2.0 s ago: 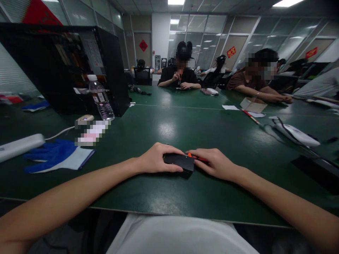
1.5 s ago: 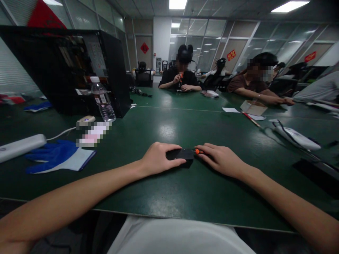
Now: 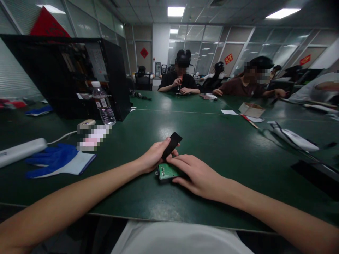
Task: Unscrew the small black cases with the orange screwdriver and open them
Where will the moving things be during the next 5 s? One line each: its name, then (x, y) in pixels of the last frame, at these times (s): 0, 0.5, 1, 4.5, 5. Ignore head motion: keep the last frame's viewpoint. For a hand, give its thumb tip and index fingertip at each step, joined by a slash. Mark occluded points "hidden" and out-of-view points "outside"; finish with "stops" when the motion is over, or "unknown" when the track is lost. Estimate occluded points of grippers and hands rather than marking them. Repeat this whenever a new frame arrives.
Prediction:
orange and black screwdriver: (188, 166) (181, 181) (181, 181) (182, 186) (186, 177)
small black case with green circuit board: (171, 173) (266, 128) (274, 147) stops
flat black case lid: (172, 145) (179, 149) (182, 156) (278, 138) hidden
left hand: (172, 135)/(179, 147) (183, 156)/(178, 155) (183, 161)/(183, 159) (183, 187)/(186, 180) (182, 178)/(184, 174)
right hand: (174, 181)/(164, 161) (260, 129)/(267, 131) (250, 123)/(246, 127) (277, 138)/(278, 136) unknown

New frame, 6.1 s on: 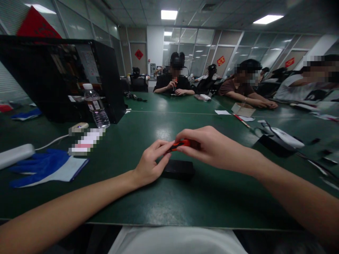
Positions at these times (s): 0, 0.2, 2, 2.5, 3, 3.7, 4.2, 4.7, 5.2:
orange and black screwdriver: (177, 145) (193, 135) hidden hidden (201, 143) (198, 144) (192, 149) (191, 150) (193, 152)
left hand: (171, 156)/(179, 143) (179, 170)/(183, 163) (181, 177)/(188, 164) (181, 176)/(188, 163) (181, 176)/(187, 163) (177, 180)/(183, 158) (177, 180)/(182, 164) (178, 180)/(182, 164) (187, 181)/(188, 164)
right hand: (179, 147)/(178, 147) (193, 130)/(195, 136) unknown

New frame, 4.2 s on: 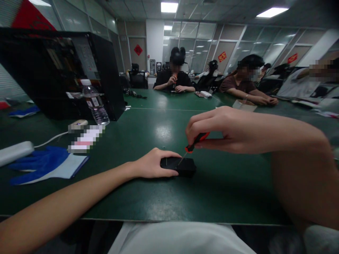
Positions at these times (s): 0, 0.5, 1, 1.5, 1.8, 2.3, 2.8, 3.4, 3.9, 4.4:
orange and black screwdriver: (193, 144) (192, 146) (194, 148) (214, 156) (226, 160) (230, 160) (225, 155) (201, 155) (202, 151) (197, 150)
left hand: (178, 175)/(182, 160) (178, 175)/(183, 160) (187, 176)/(188, 160) (188, 174)/(187, 161) (189, 174)/(188, 161) (189, 174)/(187, 162) (189, 174)/(187, 162) (188, 174)/(188, 161) (182, 172)/(183, 160) (182, 172)/(183, 158)

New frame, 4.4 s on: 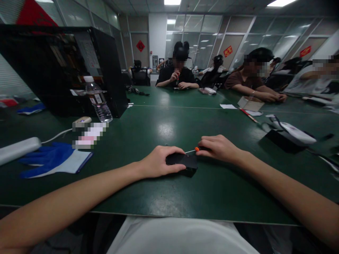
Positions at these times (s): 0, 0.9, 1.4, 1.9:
orange and black screwdriver: (200, 148) (193, 151) (193, 153) (197, 145)
right hand: (197, 154)/(200, 150) (195, 155)/(189, 149) (192, 156)/(186, 153) (194, 149)/(192, 145)

